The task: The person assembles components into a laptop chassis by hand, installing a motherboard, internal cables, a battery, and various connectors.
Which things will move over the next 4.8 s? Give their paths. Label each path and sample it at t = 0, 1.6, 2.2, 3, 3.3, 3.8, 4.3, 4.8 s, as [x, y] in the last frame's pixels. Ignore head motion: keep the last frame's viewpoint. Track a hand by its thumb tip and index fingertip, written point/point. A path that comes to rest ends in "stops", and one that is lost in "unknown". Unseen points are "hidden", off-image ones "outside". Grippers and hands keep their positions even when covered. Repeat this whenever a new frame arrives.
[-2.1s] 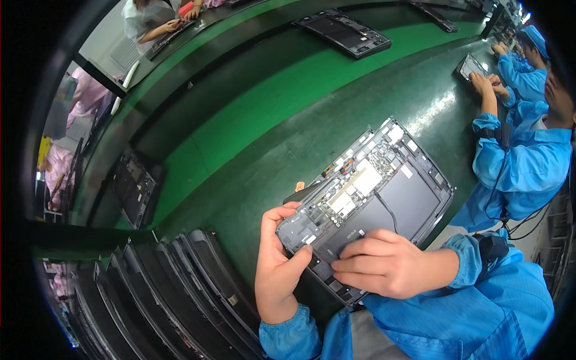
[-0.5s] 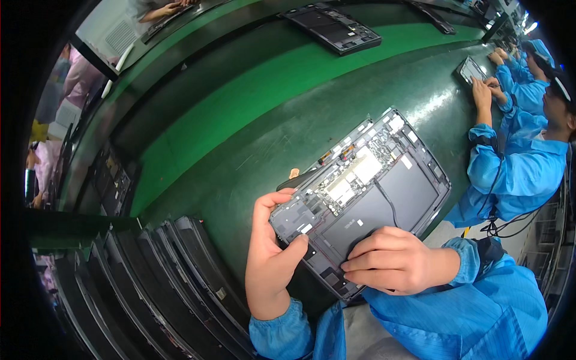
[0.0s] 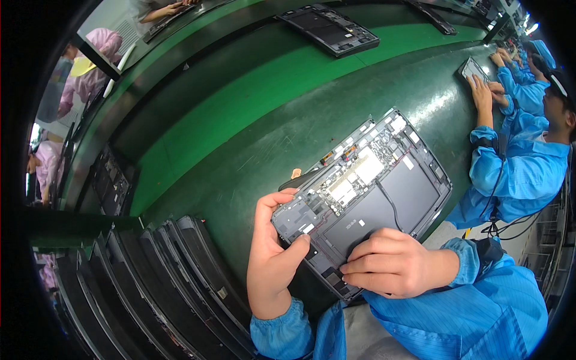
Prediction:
open gray laptop chassis with battery and board: [364, 202] [356, 216] [360, 212] [358, 218] [362, 224] [358, 230] stops
open gray laptop chassis with battery and board: [112, 183] [124, 123] [381, 112] [441, 131] [416, 159] [425, 151] stops
thin black pry stick: hidden hidden [446, 120] [498, 144] [497, 160] [486, 215] hidden hidden
left hand: [304, 237]/[292, 195] [321, 211]/[309, 178] [303, 235]/[287, 193] [291, 260]/[268, 224] [296, 264]/[272, 221] [297, 259]/[283, 221] stops
right hand: [364, 284]/[351, 276] [138, 81]/[150, 72] [443, 128]/[424, 111] [488, 154]/[478, 128] [464, 167]/[453, 151] [481, 216]/[449, 203] [333, 273]/[321, 266] [342, 282]/[325, 274]

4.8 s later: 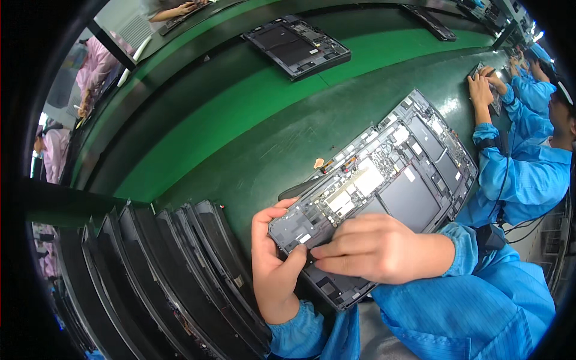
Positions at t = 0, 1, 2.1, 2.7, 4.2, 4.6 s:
open gray laptop chassis with battery and board: [358, 221] [366, 228] [366, 223] [371, 225] [440, 140] [363, 27]
left hand: [301, 247]/[286, 208] [299, 246]/[285, 207] [304, 247]/[287, 206] [304, 244]/[289, 205] [287, 268]/[257, 232] [270, 245]/[240, 227]
right hand: [344, 272]/[327, 262] [364, 296]/[352, 287] [343, 270]/[327, 259] [365, 300]/[355, 289] [436, 122]/[419, 112] [394, 26]/[386, 30]

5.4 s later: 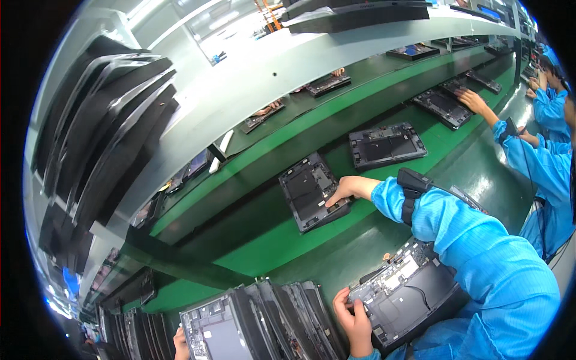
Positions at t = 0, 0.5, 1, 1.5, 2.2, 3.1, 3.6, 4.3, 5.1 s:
open gray laptop chassis with battery and board: [313, 191] [354, 241] [433, 281] [433, 279] [420, 284] [415, 284] [414, 282] [409, 286] [405, 287]
left hand: [358, 301]/[348, 292] [342, 309]/[325, 298] [387, 336]/[365, 326] [388, 338]/[366, 330] [383, 308]/[375, 313] [381, 307]/[373, 314] [380, 306]/[373, 314] [378, 314]/[374, 314] [376, 315]/[357, 317]
right hand: [327, 209]/[339, 203] [405, 225]/[380, 213] [432, 242]/[429, 231] [436, 239]/[435, 224] [412, 308]/[398, 300] [407, 315]/[393, 302] [410, 314]/[394, 301] [398, 309]/[388, 301] [406, 312]/[390, 303]

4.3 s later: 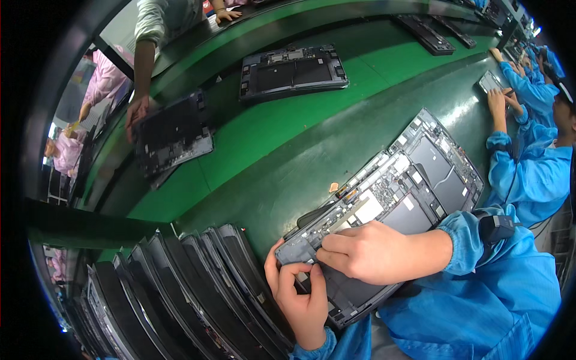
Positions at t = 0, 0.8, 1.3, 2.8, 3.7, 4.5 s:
open gray laptop chassis with battery and board: [358, 239] [356, 241] [356, 242] [355, 244] [356, 244] [369, 245]
left hand: [316, 268]/[310, 269] [314, 268]/[289, 272] [310, 268]/[291, 273] [308, 276]/[288, 268] [308, 266]/[281, 259] [321, 267]/[318, 278]
right hand: [342, 264]/[329, 253] [354, 268]/[331, 256] [356, 271]/[328, 259] [342, 267]/[320, 263] [368, 238]/[325, 216] [330, 246]/[322, 237]

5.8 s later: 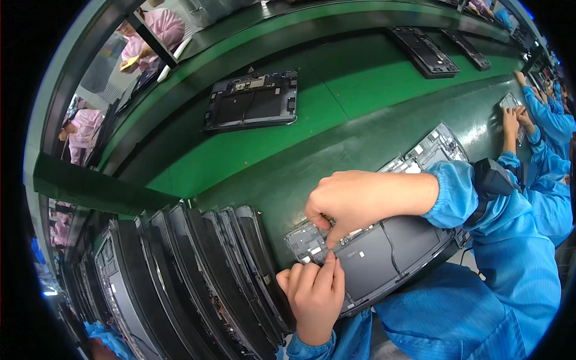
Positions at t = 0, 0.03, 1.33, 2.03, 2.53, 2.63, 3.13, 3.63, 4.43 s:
open gray laptop chassis with battery and board: [371, 241] [370, 241] [370, 242] [366, 239] [357, 240] stops
left hand: [332, 263]/[330, 257] [333, 263]/[330, 256] [319, 254]/[297, 236] [323, 256]/[308, 239] stops
right hand: [334, 244]/[333, 226] [334, 244]/[332, 226] [332, 240]/[320, 226] [380, 241]/[362, 229] [356, 259]/[347, 250] [355, 259]/[345, 249] [365, 268]/[352, 259] [357, 253]/[348, 249] [368, 256]/[351, 248]

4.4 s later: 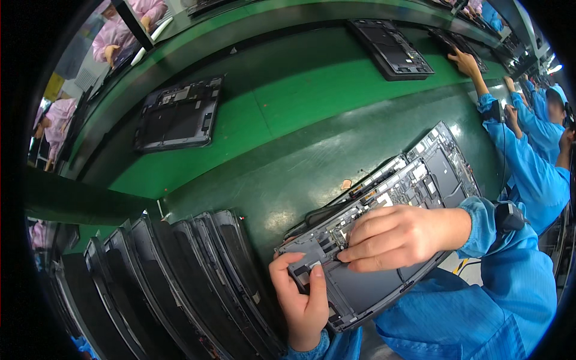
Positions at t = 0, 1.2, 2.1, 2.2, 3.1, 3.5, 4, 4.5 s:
open gray laptop chassis with battery and board: [362, 247] [374, 240] [371, 243] [370, 242] [368, 239] [371, 239] [371, 245] [379, 243]
left hand: [317, 271]/[299, 253] [312, 268]/[281, 232] [305, 270]/[283, 249] [303, 268]/[279, 247] [302, 266]/[281, 245] [302, 265]/[283, 244] [307, 264]/[287, 240] [320, 263]/[299, 237]
right hand: [378, 269]/[359, 261] [335, 322]/[313, 304] [340, 314]/[319, 300] [337, 313]/[320, 298] [341, 313]/[338, 306] [334, 316]/[322, 301] [367, 264]/[350, 256] [355, 271]/[344, 265]

